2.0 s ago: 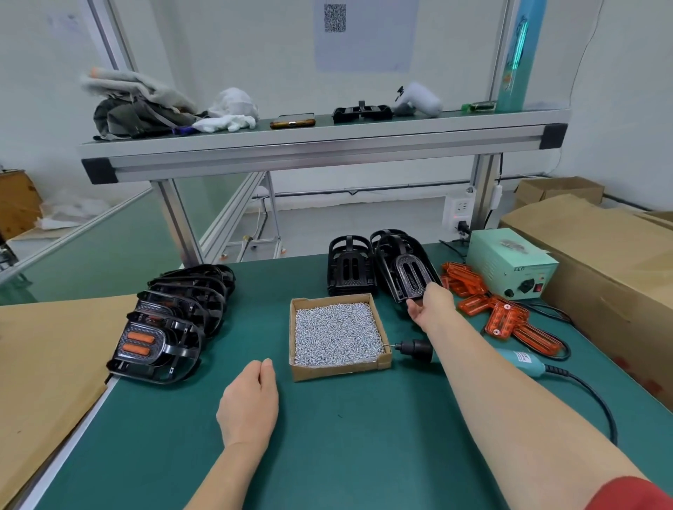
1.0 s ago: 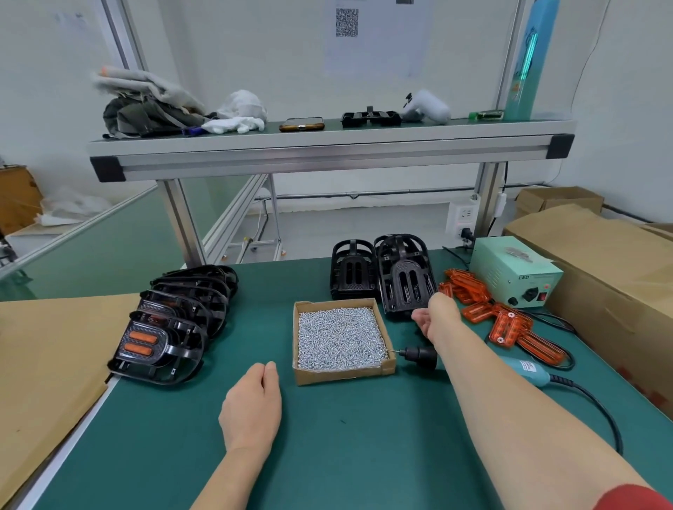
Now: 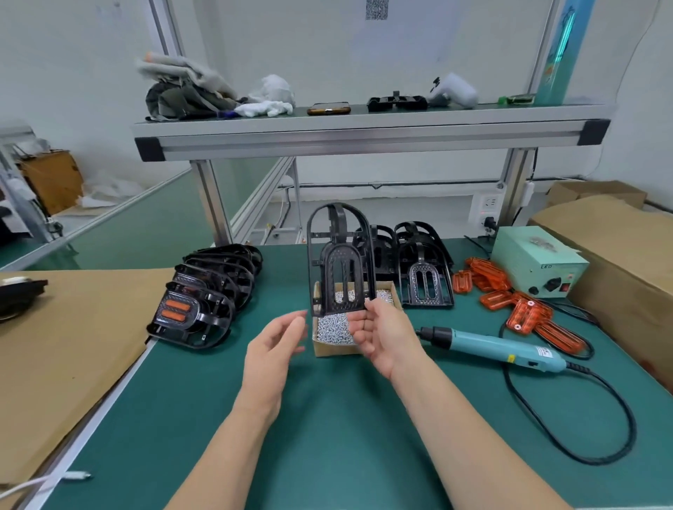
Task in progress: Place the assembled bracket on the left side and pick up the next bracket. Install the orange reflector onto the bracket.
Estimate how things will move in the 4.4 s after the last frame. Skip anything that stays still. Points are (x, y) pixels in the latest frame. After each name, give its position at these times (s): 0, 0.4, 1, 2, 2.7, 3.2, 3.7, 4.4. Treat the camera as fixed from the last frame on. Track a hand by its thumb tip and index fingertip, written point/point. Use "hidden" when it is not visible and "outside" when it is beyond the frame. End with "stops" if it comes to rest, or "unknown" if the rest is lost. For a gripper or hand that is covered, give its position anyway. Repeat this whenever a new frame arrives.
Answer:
black plastic pedal bracket: (341, 261) (354, 297) (376, 380) (377, 383) (377, 383) (377, 383) (369, 390) (369, 390)
orange reflector: (522, 315) (522, 315) (522, 315) hidden (451, 312) (442, 292) (378, 326) (371, 345)
orange reflector: (537, 313) (537, 313) (537, 313) hidden (440, 317) stops
left hand: (300, 321)/(307, 317) (316, 332)/(324, 323) (356, 417)/(356, 413) (369, 406)/(364, 397) (370, 407)/(366, 396) (365, 401)/(363, 393) (353, 341)/(357, 334) (354, 355)/(357, 349)
right hand: (364, 307)/(348, 320) (372, 329)/(355, 344) (402, 356)/(411, 368) (493, 321)/(502, 300) (452, 297)/(448, 301) (459, 284)/(454, 268) (394, 315)/(387, 303) (388, 333)/(383, 321)

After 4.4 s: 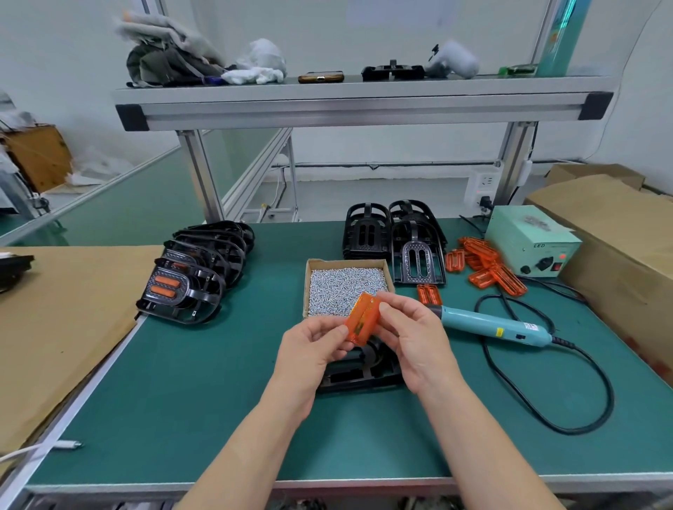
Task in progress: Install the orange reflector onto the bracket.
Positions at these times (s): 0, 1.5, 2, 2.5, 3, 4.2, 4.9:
black plastic pedal bracket: (361, 364) (361, 364) (361, 364) (361, 364) (353, 359) (375, 354) (375, 354)
orange reflector: (362, 319) (350, 325) (348, 333) (338, 346) (345, 359) stops
teal electric screwdriver: (485, 325) (485, 325) (485, 325) (485, 325) (485, 325) (485, 325) (477, 312)
left hand: (345, 329)/(348, 323) (337, 345)/(323, 298) (332, 348)/(321, 303) (303, 344)/(313, 335) (326, 357)/(332, 354) (351, 306)/(350, 311) (358, 307)/(361, 317)
right hand: (379, 307)/(375, 296) (374, 323)/(369, 313) (369, 332)/(367, 327) (357, 338)/(357, 339) (361, 344)/(358, 346) (480, 305)/(470, 324) (461, 295)/(477, 330)

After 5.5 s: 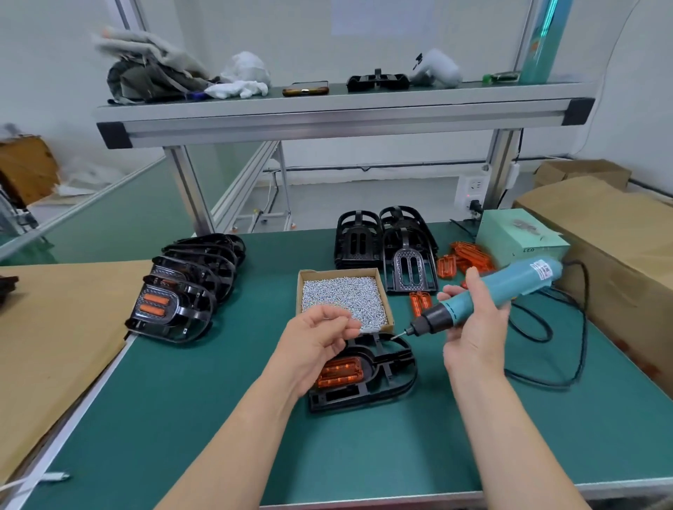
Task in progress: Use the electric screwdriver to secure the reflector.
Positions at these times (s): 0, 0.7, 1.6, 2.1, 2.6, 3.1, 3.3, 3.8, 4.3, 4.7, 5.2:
teal electric screwdriver: (484, 295) (464, 278) (466, 278) (464, 293) (443, 282) (418, 279) (416, 278) (412, 278) (405, 276) (386, 270) (395, 278)
small silver screw: (359, 329) (367, 341) (367, 340) (367, 342) (362, 361) hidden hidden hidden hidden hidden hidden
left hand: (347, 323)/(348, 317) (363, 349)/(361, 339) (365, 350)/(360, 342) (363, 354)/(373, 335) (354, 384)/(326, 335) (358, 385)/(341, 357) stops
right hand: (465, 268)/(474, 273) (435, 252)/(450, 257) (436, 251)/(450, 260) (443, 265)/(452, 272) (414, 264)/(426, 279) (385, 266)/(392, 281) (382, 268)/(388, 281) (379, 267)/(386, 277) (372, 269)/(379, 277) (353, 272)/(367, 285) (359, 275)/(365, 283)

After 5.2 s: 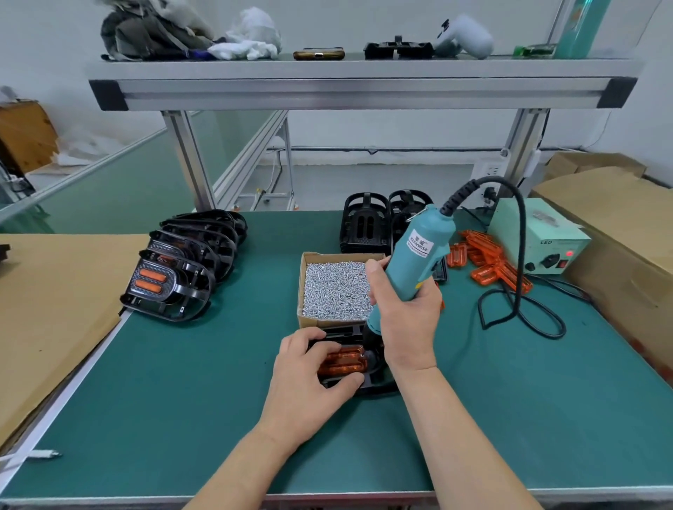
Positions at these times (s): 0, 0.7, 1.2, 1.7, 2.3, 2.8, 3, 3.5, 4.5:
teal electric screwdriver: (410, 265) (455, 304) (455, 315) (454, 311) (453, 311) (454, 307) (459, 307) (440, 284) (426, 297)
left hand: (360, 375)/(343, 347) (357, 373)/(343, 347) (350, 348)/(338, 325) (326, 298)/(326, 298) (323, 300)/(331, 302) (336, 293)/(338, 303) (337, 307)/(343, 305) (345, 330)/(342, 323) (334, 332)/(329, 324)
right hand: (370, 259)/(377, 269) (458, 270)/(446, 281) (476, 287)/(453, 293) (475, 284)/(451, 290) (469, 283)/(448, 290) (466, 278)/(445, 288) (470, 275)/(452, 286) (435, 251)/(436, 259) (423, 264)/(420, 274)

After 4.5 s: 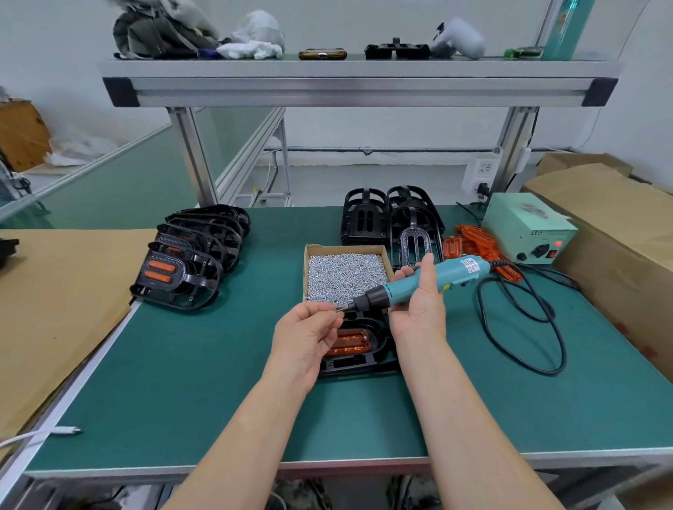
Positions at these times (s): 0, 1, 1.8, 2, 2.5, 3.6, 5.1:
orange reflector: (348, 343) (348, 343) (352, 342) (351, 344) (345, 342) (341, 341) (333, 343)
teal electric screwdriver: (425, 283) (422, 288) (424, 286) (423, 284) (424, 272) (382, 248) (348, 243)
small silver screw: (340, 310) (342, 314) (333, 325) (331, 328) (332, 326) hidden hidden
left hand: (339, 316)/(334, 308) (333, 319)/(352, 292) (343, 332)/(343, 299) (341, 334)/(333, 302) (355, 369)/(323, 309) (351, 358)/(325, 317) (350, 356)/(331, 322)
right hand: (421, 251)/(418, 261) (422, 258)/(418, 268) (418, 256)/(417, 268) (415, 255)/(415, 268) (413, 244)/(416, 253) (357, 234)/(369, 236) (320, 245)/(331, 253)

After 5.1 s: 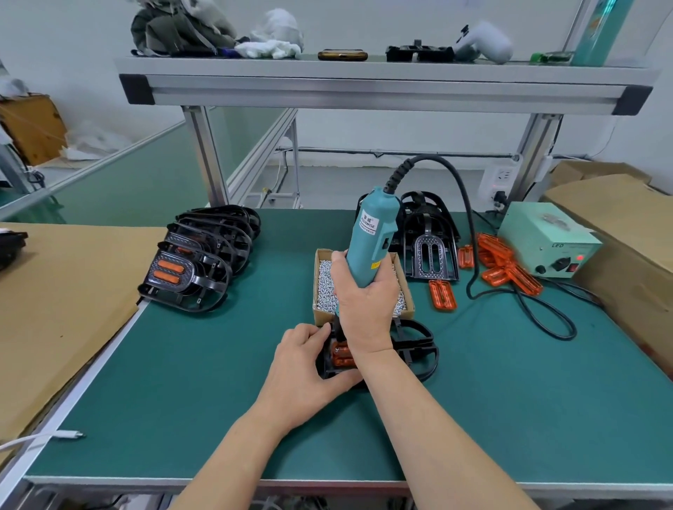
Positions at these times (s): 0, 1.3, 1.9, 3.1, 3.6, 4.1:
black plastic pedal bracket: (376, 352) (379, 353) (380, 352) (380, 353) (378, 351) (371, 332)
orange reflector: (345, 354) (357, 352) (357, 353) (358, 352) (354, 351) (343, 331)
teal electric screwdriver: (367, 252) (485, 282) (498, 312) (494, 319) stops
left hand: (363, 369)/(343, 332) (362, 370)/(336, 319) (362, 370)/(338, 320) (360, 368)/(334, 314) (362, 380)/(341, 316) (342, 348)/(326, 341)
right hand: (336, 252)/(347, 261) (498, 254)/(483, 262) (488, 300)/(496, 313) (429, 330)/(429, 314) (422, 341)/(411, 317) (433, 343)/(419, 308)

